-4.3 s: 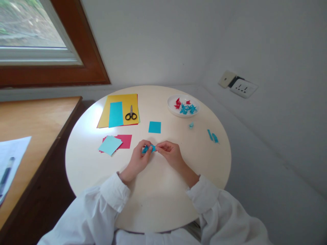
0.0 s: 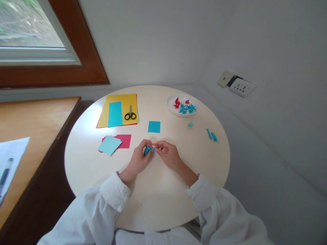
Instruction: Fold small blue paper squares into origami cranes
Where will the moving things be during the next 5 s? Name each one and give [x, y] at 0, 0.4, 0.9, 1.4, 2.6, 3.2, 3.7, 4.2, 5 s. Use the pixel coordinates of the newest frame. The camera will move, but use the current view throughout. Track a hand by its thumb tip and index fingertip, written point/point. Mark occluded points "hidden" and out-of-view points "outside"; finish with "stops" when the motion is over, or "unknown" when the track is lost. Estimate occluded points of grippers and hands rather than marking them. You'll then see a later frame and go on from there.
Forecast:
partly folded blue origami paper: [148, 150] [149, 149] [148, 150] [153, 145] stops
left hand: [151, 150]/[152, 147] [151, 149]/[151, 146] [151, 149]/[152, 147] [151, 147]/[149, 143] stops
right hand: [156, 149]/[153, 146] [156, 148]/[154, 145] [155, 149]/[153, 146] [159, 145]/[158, 141] [157, 146]/[155, 144] [156, 148]/[153, 147] [157, 149]/[150, 148] [156, 149]/[149, 148] [157, 147]/[156, 147]

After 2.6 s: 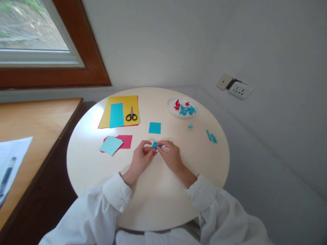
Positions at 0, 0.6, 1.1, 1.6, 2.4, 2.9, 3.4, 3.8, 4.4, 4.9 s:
right hand: [158, 147]/[156, 144] [157, 148]/[154, 148] [157, 149]/[151, 149] [157, 150]/[150, 148] [157, 148]/[157, 147] [157, 148]/[157, 148] [157, 147]/[157, 148] [157, 149]/[157, 148] [158, 146]/[158, 148] [161, 144]/[162, 142]

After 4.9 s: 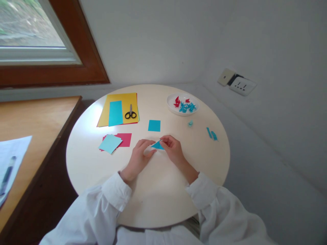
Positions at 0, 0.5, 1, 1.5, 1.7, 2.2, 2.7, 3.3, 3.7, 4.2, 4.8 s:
left hand: [154, 150]/[156, 144] [153, 146]/[154, 146] [152, 145]/[153, 148] [154, 145]/[154, 147] [154, 146]/[153, 146] [154, 145]/[153, 147] [154, 146]/[153, 148] [154, 148]/[153, 151] [151, 148]/[150, 149] [153, 152]/[151, 153] [154, 153]/[152, 154]
right hand: [160, 142]/[161, 140] [157, 144]/[158, 139] [158, 147]/[158, 143] [154, 147]/[158, 145] [155, 147]/[158, 145] [156, 146]/[158, 146] [157, 146]/[157, 145] [157, 147]/[158, 147] [158, 147]/[159, 147] [157, 149]/[158, 149] [156, 150]/[156, 149]

